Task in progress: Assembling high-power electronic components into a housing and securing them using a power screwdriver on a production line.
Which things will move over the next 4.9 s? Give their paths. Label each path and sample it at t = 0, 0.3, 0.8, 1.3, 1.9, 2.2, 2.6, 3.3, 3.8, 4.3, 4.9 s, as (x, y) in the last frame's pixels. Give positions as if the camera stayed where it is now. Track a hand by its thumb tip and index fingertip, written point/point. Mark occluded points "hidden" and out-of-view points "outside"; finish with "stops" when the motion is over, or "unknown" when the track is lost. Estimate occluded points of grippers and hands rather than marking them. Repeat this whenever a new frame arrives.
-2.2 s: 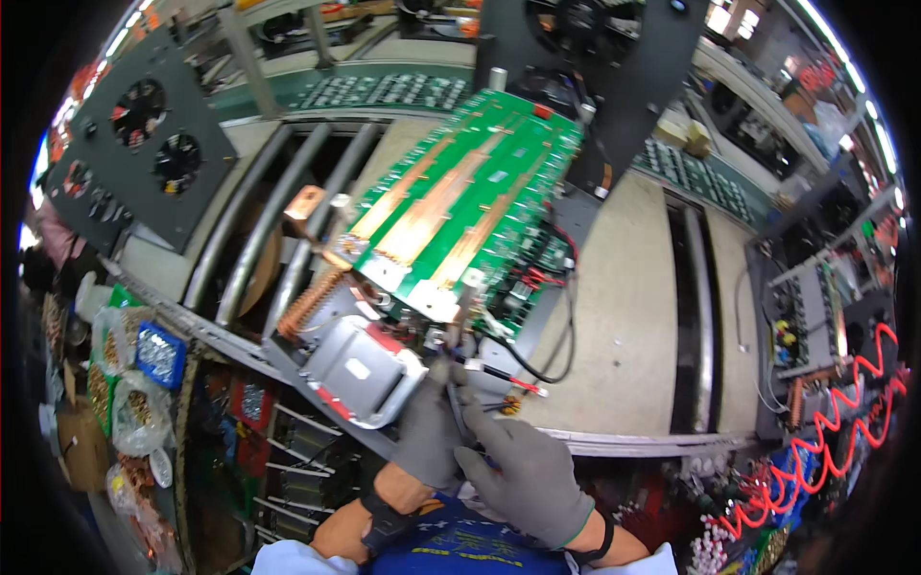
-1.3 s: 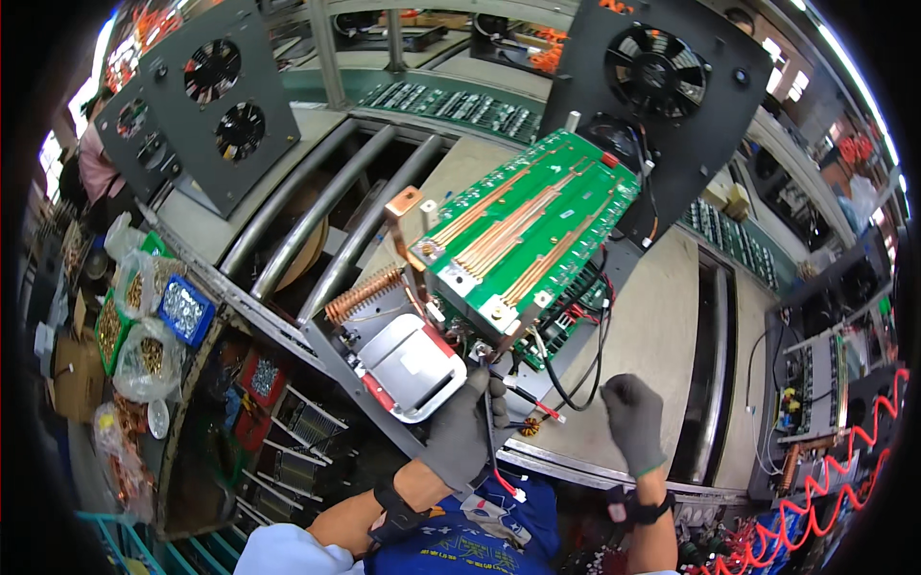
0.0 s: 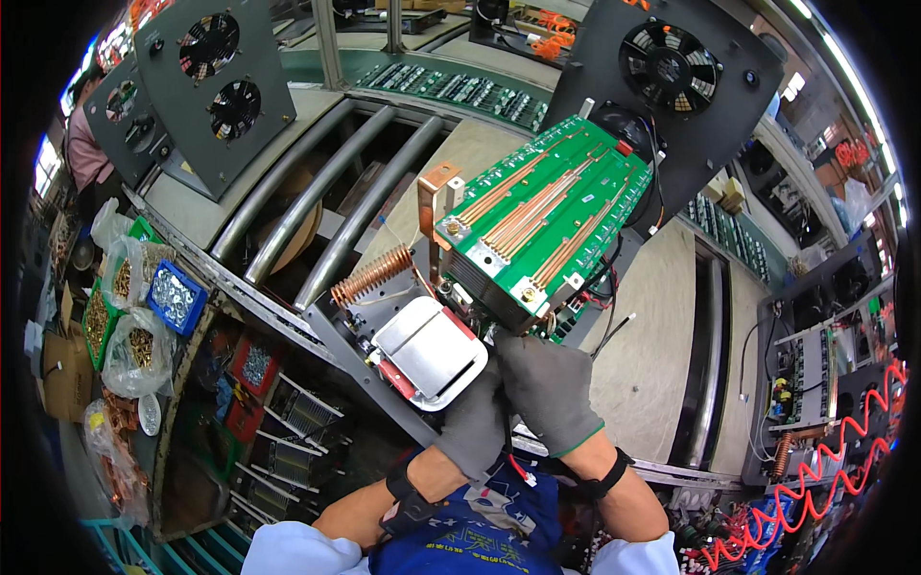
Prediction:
pneumatic screwdriver with long bit: hidden hidden hidden hidden hidden hidden hidden hidden (722, 520) (690, 523) (755, 507)
black cable with red end and white connector: (508, 438) (502, 427) (495, 420) (503, 424) (514, 440) (517, 445) (512, 435) (488, 413) (472, 398) (497, 417) (516, 426)
left hand: (503, 368)/(520, 356) (494, 358)/(508, 367) (489, 358)/(495, 360) (495, 358)/(506, 365) (497, 360)/(514, 352) (507, 364)/(524, 352) (500, 362)/(511, 354) (491, 378)/(503, 357) (464, 340)/(479, 335) (483, 357)/(495, 359) (500, 355)/(507, 360)
right hand: (506, 356)/(506, 351) (598, 372)/(604, 358) (630, 391)/(632, 383) (630, 390)/(630, 385) (507, 358)/(506, 346) (511, 351)/(512, 344) (501, 344)/(507, 344) (484, 348)/(482, 351) (616, 407)/(621, 406) (685, 529)/(685, 532) (716, 502)/(723, 502)

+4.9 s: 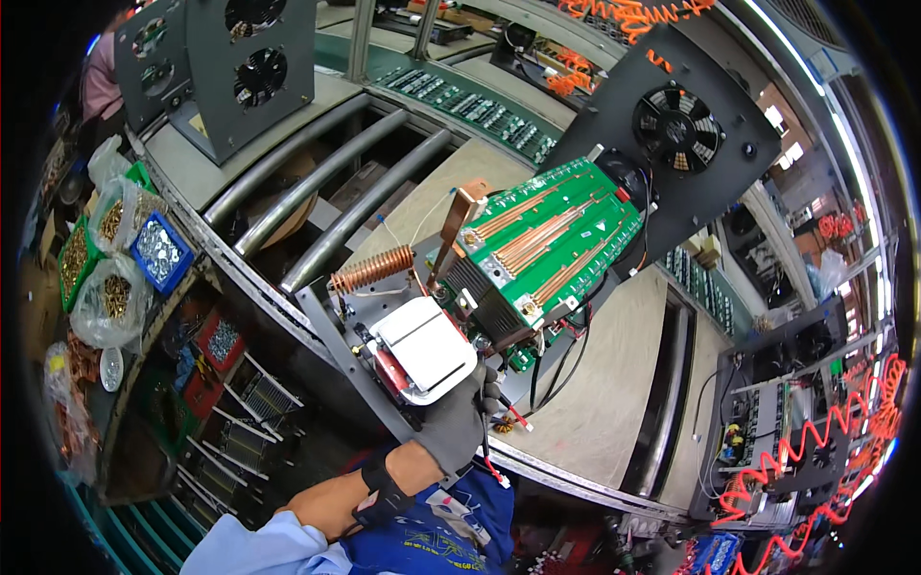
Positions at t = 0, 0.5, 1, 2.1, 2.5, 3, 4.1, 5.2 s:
electronics chassis with green circuit board and fan panel: (525, 273) (525, 273) (525, 273) (525, 273) (525, 273) (525, 273) (525, 273) (506, 277)
pneumatic screwdriver with long bit: (703, 535) (794, 495) (777, 343) (705, 203) (699, 193) (685, 190) (643, 167) (752, 449)
black cable with red end and white connector: (485, 434) (480, 435) (480, 433) (477, 435) (478, 439) (475, 439) (473, 431) (587, 420)
left hand: (478, 365)/(483, 371) (472, 362)/(478, 365) (472, 361)/(479, 367) (471, 368)/(481, 383) (470, 369)/(482, 383) (467, 370)/(479, 383) (467, 366)/(482, 379) (401, 452)/(421, 429)
right hand: (663, 532)/(669, 534) (830, 487)/(839, 467) (781, 313)/(767, 227) (624, 199)/(618, 187) (632, 186)/(628, 173) (631, 212)/(627, 199) (547, 181)/(552, 173) (742, 429)/(735, 403)

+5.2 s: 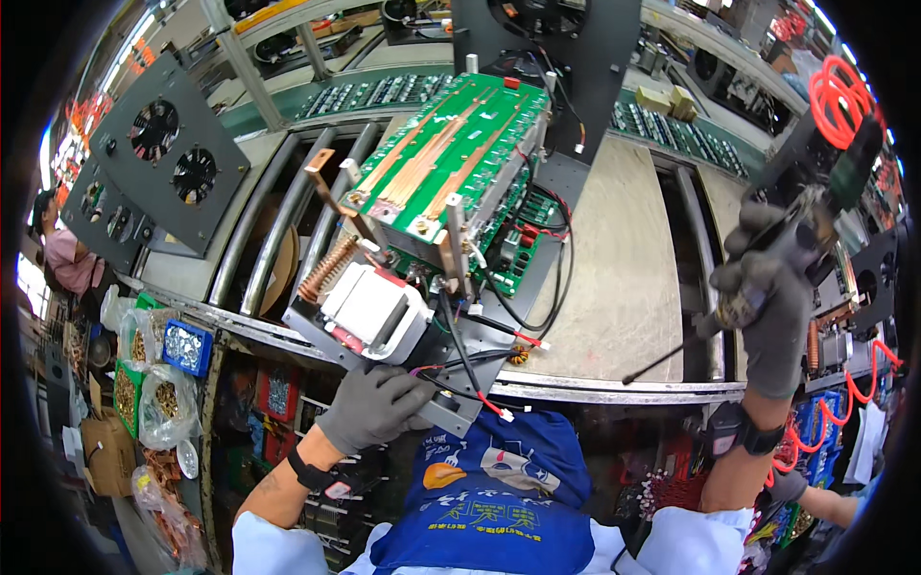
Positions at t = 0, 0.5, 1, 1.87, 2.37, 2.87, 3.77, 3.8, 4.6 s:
electronics chassis with green circuit board and fan panel: (439, 216) (567, 214) (624, 219) (544, 190) (529, 194) (517, 214) (546, 213) (543, 213) (551, 211)
pneumatic screwdriver with long bit: (770, 273) (745, 389) (779, 392) (751, 425) (739, 436) stops
left hand: (424, 418)/(428, 388) (498, 414)/(501, 384) (552, 391)/(559, 363) (511, 408)/(518, 387) (444, 388)/(422, 352) (388, 338)/(385, 321) (416, 361)/(414, 326) (423, 358)/(422, 323) (411, 320)/(449, 344)
right hand: (760, 257)/(737, 228) (718, 395)/(722, 387) (762, 387)/(772, 372) (739, 423)/(744, 418) (733, 440)/(740, 445) (608, 353)/(598, 346) (605, 383)/(590, 364) (602, 382)/(587, 365) (580, 382)/(585, 389)

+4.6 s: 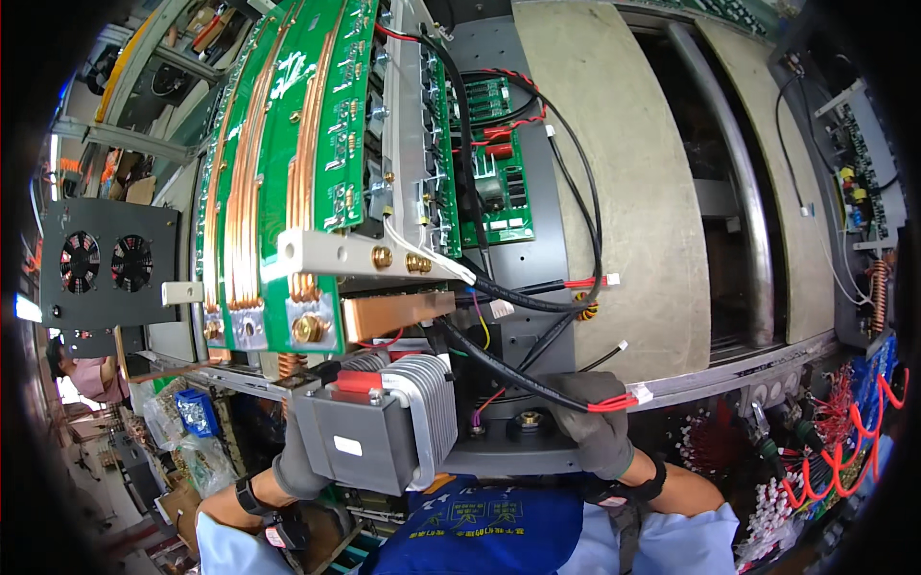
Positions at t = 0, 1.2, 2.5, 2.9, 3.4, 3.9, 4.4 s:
electronics chassis with green circuit board and fan panel: (360, 237) (366, 194) stops
left hand: (299, 400)/(371, 388) (363, 420)/(340, 367) (341, 355)/(326, 317) (278, 353)/(297, 306) (289, 413)/(268, 335) (289, 436)/(267, 359) (295, 432)/(271, 352)
right hand: (550, 409)/(560, 414) (475, 340)/(453, 317) (607, 390)/(599, 363) (734, 522)/(731, 517) (837, 484)/(847, 479) (841, 471)/(845, 464) (850, 475)/(853, 473)

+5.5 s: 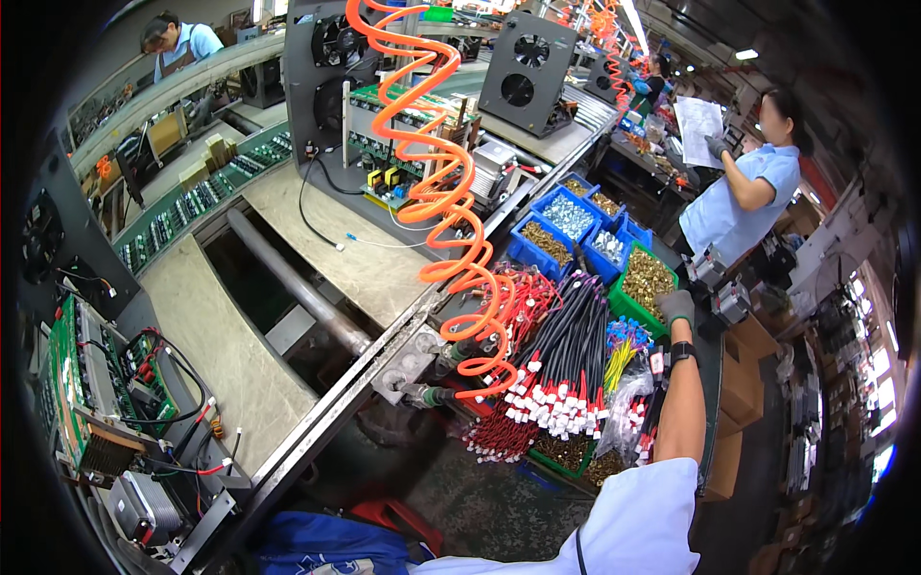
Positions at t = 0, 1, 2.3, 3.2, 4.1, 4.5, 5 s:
pneumatic screwdriver with long bit: (446, 354) (446, 354) (466, 349) (461, 318) (241, 303) (242, 298) (227, 309)
left hand: (123, 531)/(103, 499) (275, 534)/(310, 520) (282, 537)/(300, 528) (264, 538)/(277, 524) (230, 537)/(257, 537) (222, 539)/(252, 538) (217, 540)/(247, 553)
right hand: (659, 297)/(671, 305) (678, 247)/(672, 231) (454, 368)/(463, 352) (457, 323)/(462, 314) (220, 239)/(221, 235) (219, 236)/(220, 231) (207, 254)/(204, 244)

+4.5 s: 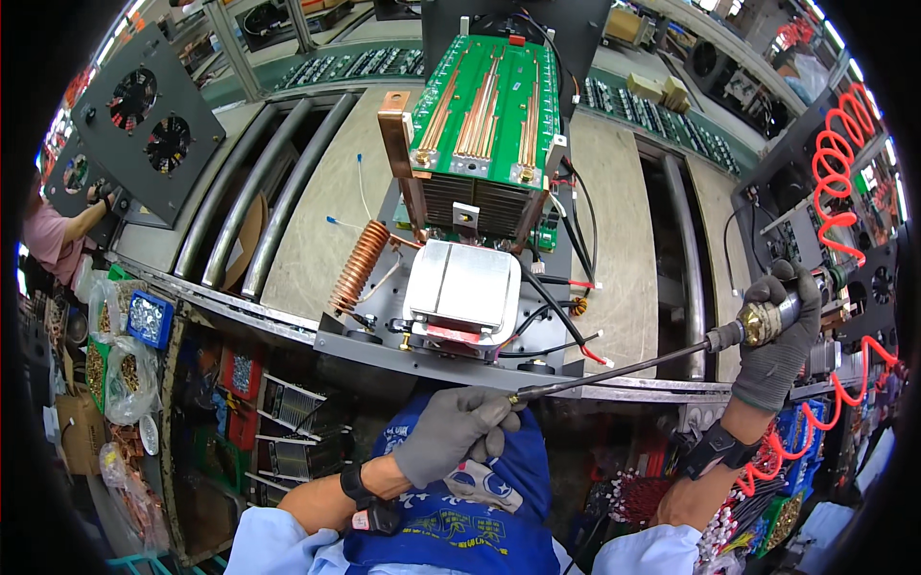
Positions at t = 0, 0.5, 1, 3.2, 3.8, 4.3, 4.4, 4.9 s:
pneumatic screwdriver with long bit: (774, 316) (770, 313) (752, 314) (625, 154) (777, 288) (749, 320) stops
brass screw: (514, 398) (500, 406) (541, 349) hidden hidden hidden hidden hidden
left hand: (506, 400)/(514, 415) (501, 396)/(502, 426) (454, 382)/(462, 374) (415, 281)/(429, 282) (403, 407)/(430, 403) (481, 404)/(495, 407) (483, 400)/(498, 406) (478, 390)/(491, 401)
right hand: (806, 275)/(792, 257) (799, 277)/(786, 253) (782, 290)/(774, 278) (552, 183)/(552, 151) (804, 248)/(797, 211) (774, 291)/(769, 271) stops

